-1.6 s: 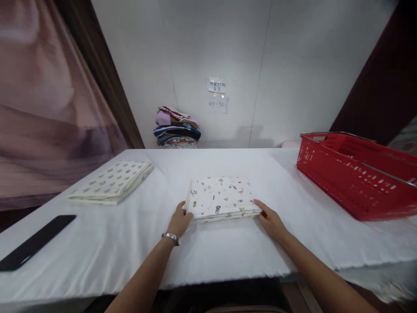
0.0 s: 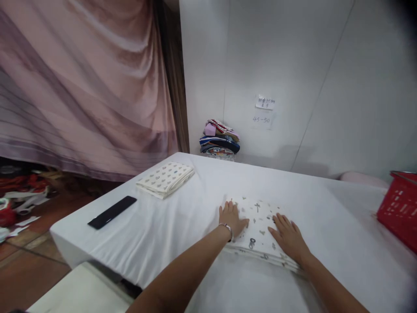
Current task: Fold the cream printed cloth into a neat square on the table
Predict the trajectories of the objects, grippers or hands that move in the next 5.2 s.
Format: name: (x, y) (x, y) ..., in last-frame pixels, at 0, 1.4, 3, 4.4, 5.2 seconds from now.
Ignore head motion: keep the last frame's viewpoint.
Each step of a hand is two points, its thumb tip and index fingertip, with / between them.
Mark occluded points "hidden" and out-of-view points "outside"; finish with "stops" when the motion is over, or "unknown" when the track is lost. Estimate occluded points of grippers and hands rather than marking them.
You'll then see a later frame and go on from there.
folded cream cloth with small scattered prints: (259, 230) (256, 226) (258, 209) (257, 206) (258, 206)
left hand: (248, 217)/(235, 203) (234, 199)/(226, 191) (234, 190)/(230, 192) (226, 194)/(229, 192) (229, 198)/(229, 191)
right hand: (270, 228)/(272, 215) (274, 207)/(276, 201) (253, 193)/(253, 188) (252, 228)/(247, 221) (256, 221)/(256, 216)

